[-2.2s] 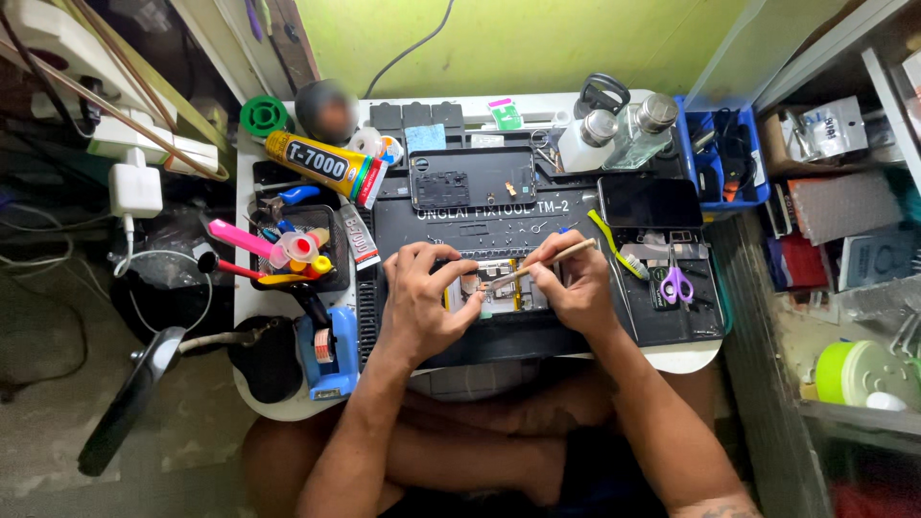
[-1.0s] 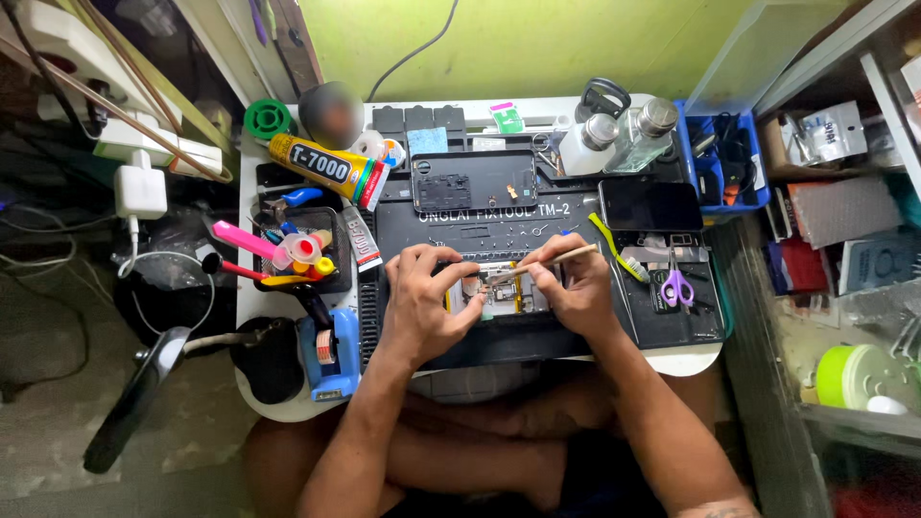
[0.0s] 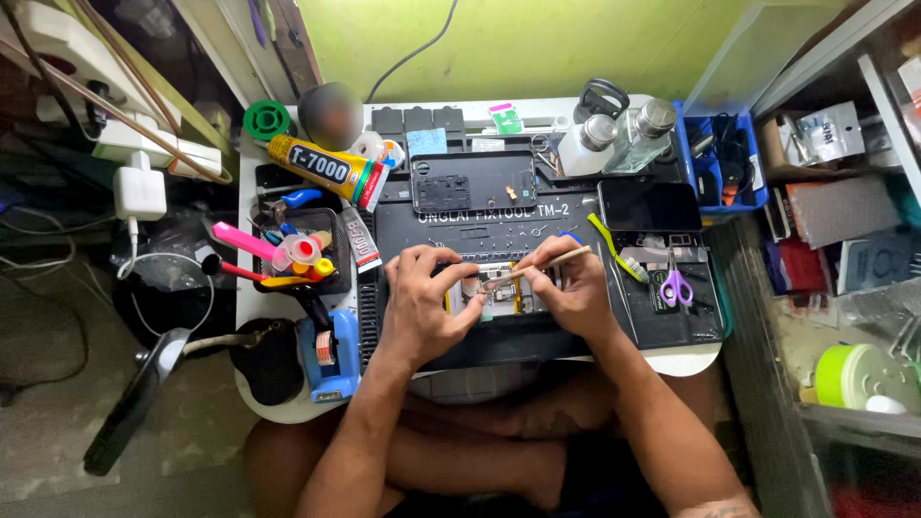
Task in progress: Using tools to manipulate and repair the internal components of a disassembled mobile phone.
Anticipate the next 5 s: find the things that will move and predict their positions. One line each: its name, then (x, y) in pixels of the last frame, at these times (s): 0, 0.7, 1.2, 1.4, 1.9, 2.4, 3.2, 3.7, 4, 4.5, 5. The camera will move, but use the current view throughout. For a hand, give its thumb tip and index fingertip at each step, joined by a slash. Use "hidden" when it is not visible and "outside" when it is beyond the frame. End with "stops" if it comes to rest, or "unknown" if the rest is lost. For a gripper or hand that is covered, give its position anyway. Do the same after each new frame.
left hand: (481, 298)/(474, 274) (482, 299)/(473, 273) (482, 300)/(470, 266) (482, 300)/(467, 271) (480, 299)/(467, 271) (480, 300)/(467, 271) (480, 300)/(467, 272) (480, 299)/(467, 271) (477, 301)/(461, 270) (481, 298)/(465, 292) (480, 298)/(470, 290)
right hand: (522, 269)/(535, 266) (521, 267)/(531, 265) (518, 269)/(528, 267) (513, 274)/(521, 272) (506, 286)/(508, 277) (512, 278)/(513, 273) (512, 278)/(510, 273) (513, 280)/(511, 275) (514, 280)/(512, 277) (517, 268)/(516, 263) (515, 269)/(513, 264)

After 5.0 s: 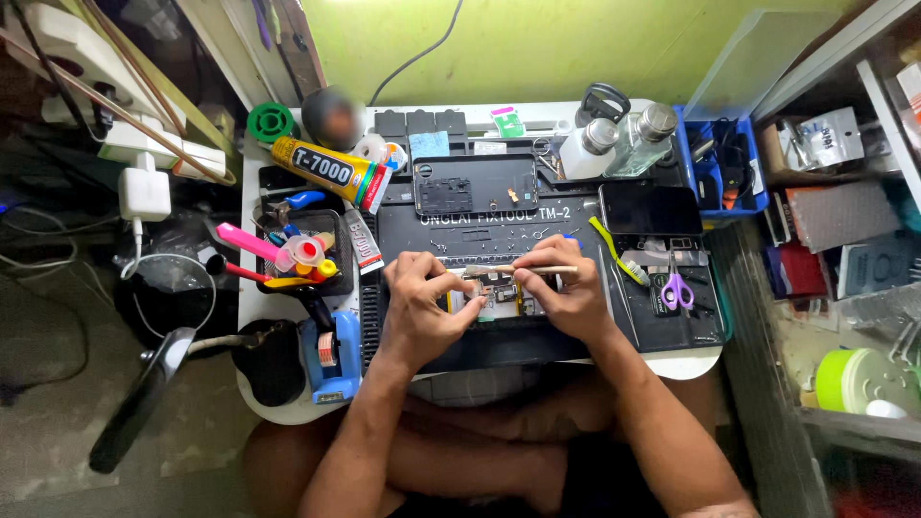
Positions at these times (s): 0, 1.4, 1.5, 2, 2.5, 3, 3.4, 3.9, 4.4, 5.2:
right hand: (516, 272)/(514, 267) (518, 271)/(517, 270) (520, 270)/(520, 269) (517, 272)/(517, 270) (519, 270)/(519, 270) (525, 268)/(522, 263) (526, 268)/(524, 265) (528, 278)/(524, 275) (533, 270)/(530, 274) (536, 268)/(534, 274)

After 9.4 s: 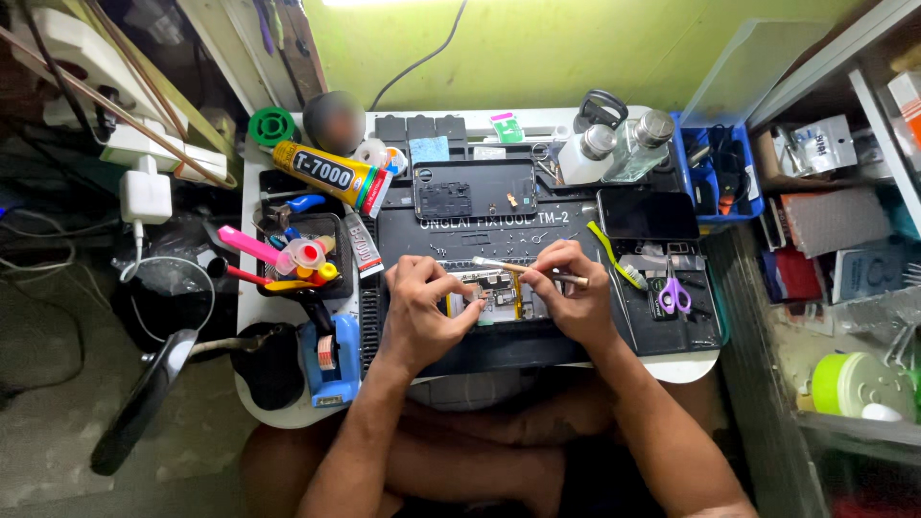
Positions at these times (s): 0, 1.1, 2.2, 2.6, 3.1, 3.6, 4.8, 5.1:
small wooden-handled brush: (530, 270) (536, 277) (559, 278) (533, 291) (532, 296) (553, 274) (547, 283) (545, 284)
right hand: (525, 273)/(536, 272) (531, 271)/(539, 279) (550, 270)/(561, 281) (529, 284)/(541, 292) (523, 292)/(535, 298) (552, 268)/(560, 277) (539, 277)/(550, 286) (530, 281)/(547, 287)

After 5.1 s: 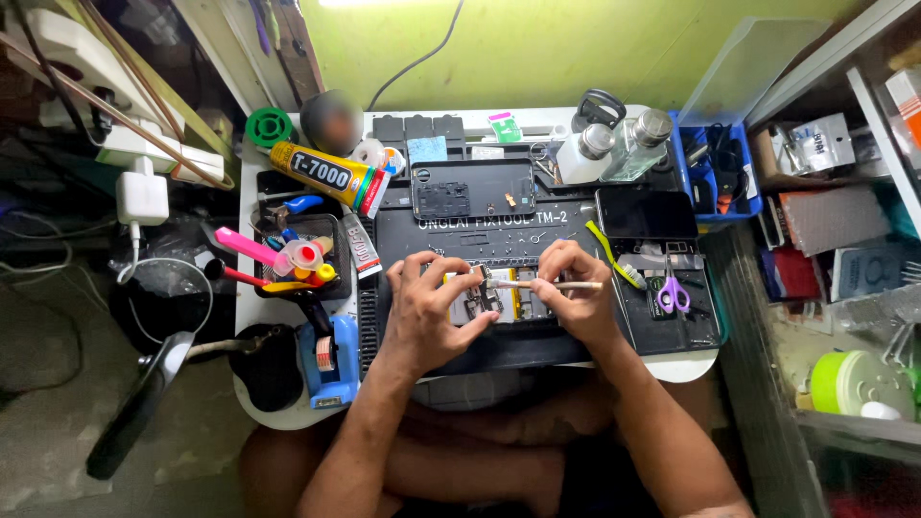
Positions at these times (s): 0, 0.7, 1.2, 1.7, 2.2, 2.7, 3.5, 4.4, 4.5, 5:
right hand: (529, 280)/(546, 287) (552, 256)/(546, 270) (543, 263)/(538, 279) (544, 265)/(538, 279) (542, 263)/(537, 279) (542, 264)/(538, 281) (537, 266)/(531, 283) (540, 265)/(537, 284) (538, 269)/(535, 290) (534, 270)/(534, 291)

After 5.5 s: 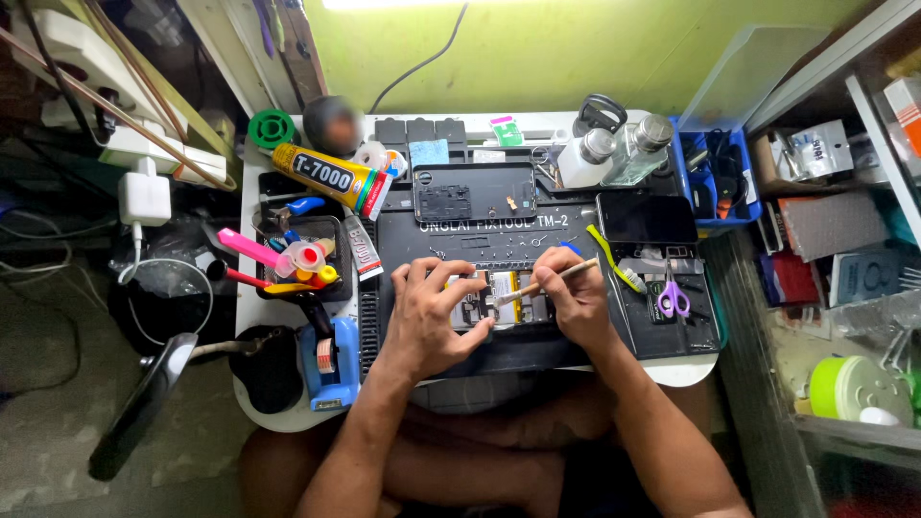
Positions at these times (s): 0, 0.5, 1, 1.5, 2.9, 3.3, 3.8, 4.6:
right hand: (539, 266)/(536, 287) (543, 260)/(539, 275) (542, 260)/(541, 274) (542, 259)/(539, 275) (543, 256)/(539, 268) (543, 259)/(540, 275) stops

